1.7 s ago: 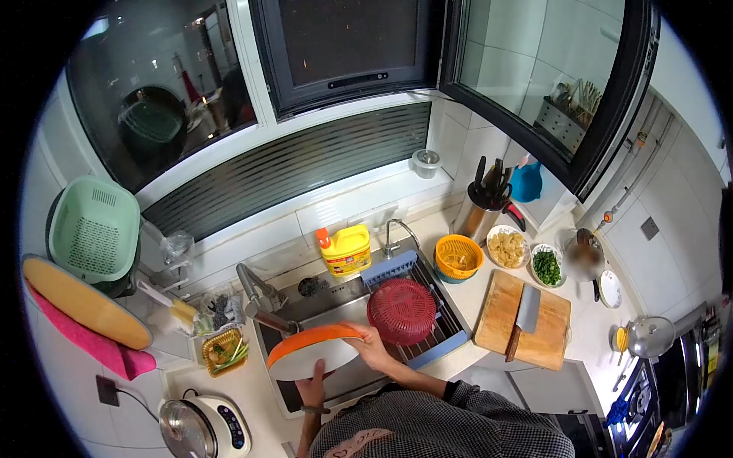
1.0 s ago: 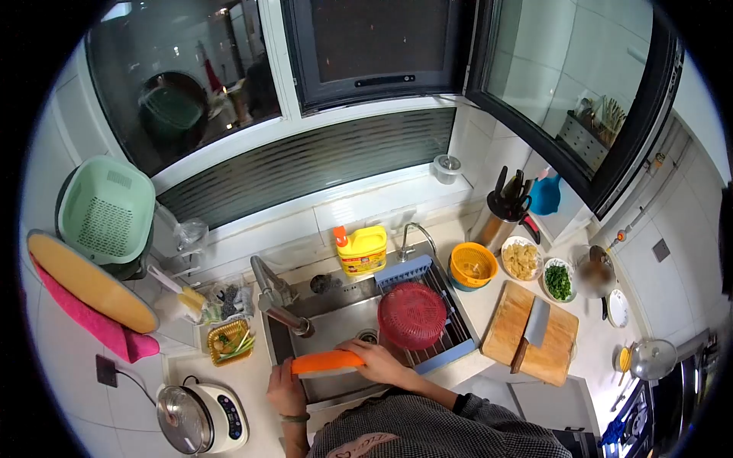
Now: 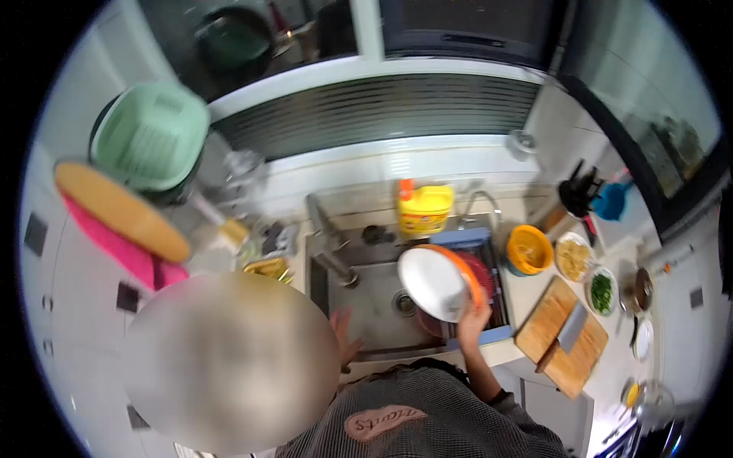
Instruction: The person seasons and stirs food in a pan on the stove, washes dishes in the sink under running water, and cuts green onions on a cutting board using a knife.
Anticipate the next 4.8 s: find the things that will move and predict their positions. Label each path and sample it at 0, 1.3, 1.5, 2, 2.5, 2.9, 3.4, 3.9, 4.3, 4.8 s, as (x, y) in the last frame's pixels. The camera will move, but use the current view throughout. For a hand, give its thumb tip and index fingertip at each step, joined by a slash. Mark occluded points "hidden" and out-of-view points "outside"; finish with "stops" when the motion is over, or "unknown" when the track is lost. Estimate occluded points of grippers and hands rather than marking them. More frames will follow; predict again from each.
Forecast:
orange and white bowl: (441, 283) (459, 261) (461, 265) stops
pink towel: (124, 252) (124, 252) (124, 252) (124, 252) (124, 252) (133, 239) (127, 264) (103, 257) stops
left hand: (360, 338)/(349, 312) (351, 349)/(347, 335) (349, 351)/(348, 330) (359, 351)/(385, 336) (174, 275)/(152, 283) (110, 294)/(109, 275) (141, 311)/(147, 290) (279, 295)/(275, 290) (276, 281)/(275, 277) (261, 281)/(260, 272)
right hand: (470, 296)/(468, 285) (472, 277)/(473, 260) (467, 282)/(472, 261) (401, 327)/(393, 339) (335, 327)/(332, 314) (132, 282)/(118, 266) (138, 308)/(132, 283) (338, 342)/(335, 335) (444, 366)/(440, 360) (444, 361)/(440, 357)

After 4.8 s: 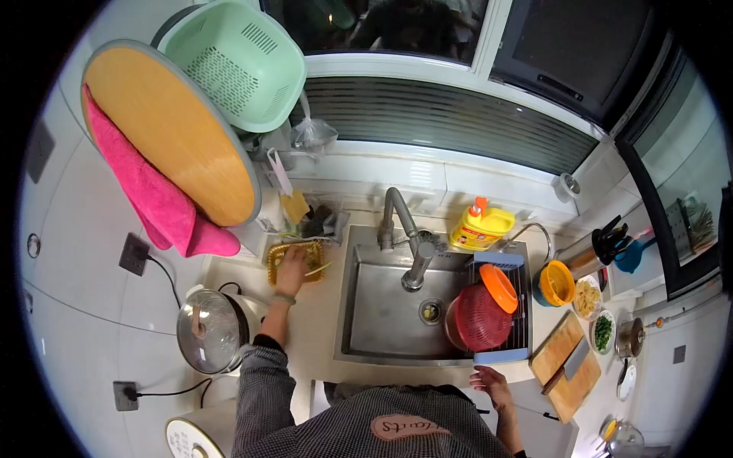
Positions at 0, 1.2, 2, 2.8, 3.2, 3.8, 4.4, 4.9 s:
bunch of green onions: (304, 261) (357, 343) (369, 328) (374, 325) (377, 328) (427, 334) (568, 354) (568, 356)
left hand: (304, 265)/(305, 255) (317, 340)/(318, 334) (354, 329)/(353, 323) (356, 341)/(349, 338) (364, 345)/(358, 341) (414, 354)/(411, 347) (559, 364)/(558, 356) (553, 363)/(557, 358)
right hand: (482, 372)/(476, 369) (413, 346)/(403, 339) (396, 336)/(392, 322) (451, 318)/(449, 322) (440, 336)/(444, 322) (558, 374)/(565, 373) (580, 388)/(586, 382) (584, 392)/(577, 386)

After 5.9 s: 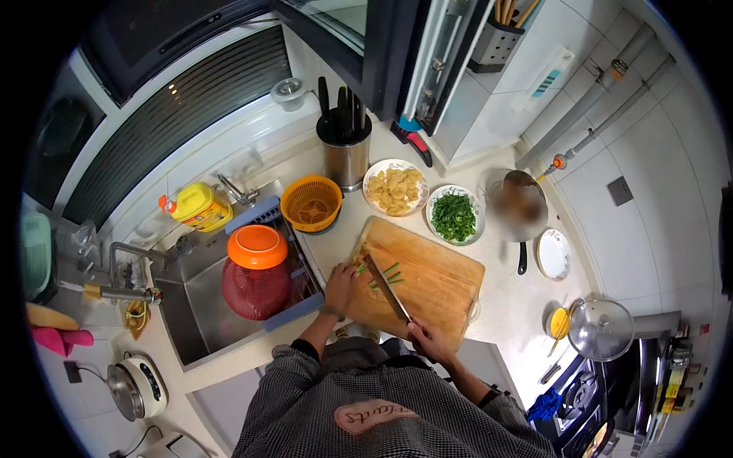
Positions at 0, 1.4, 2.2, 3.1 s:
bunch of green onions: (378, 275) (391, 277) (397, 278) (397, 285)
cleaver with wooden handle: (386, 289) (400, 281) (451, 288) (435, 285)
left hand: (356, 276)/(355, 270) (377, 287)/(379, 284) (404, 283)/(400, 268) (398, 294)/(398, 277)
right hand: (411, 324)/(408, 328) (412, 323)/(409, 315) (445, 324)/(440, 314) (428, 320)/(421, 315)

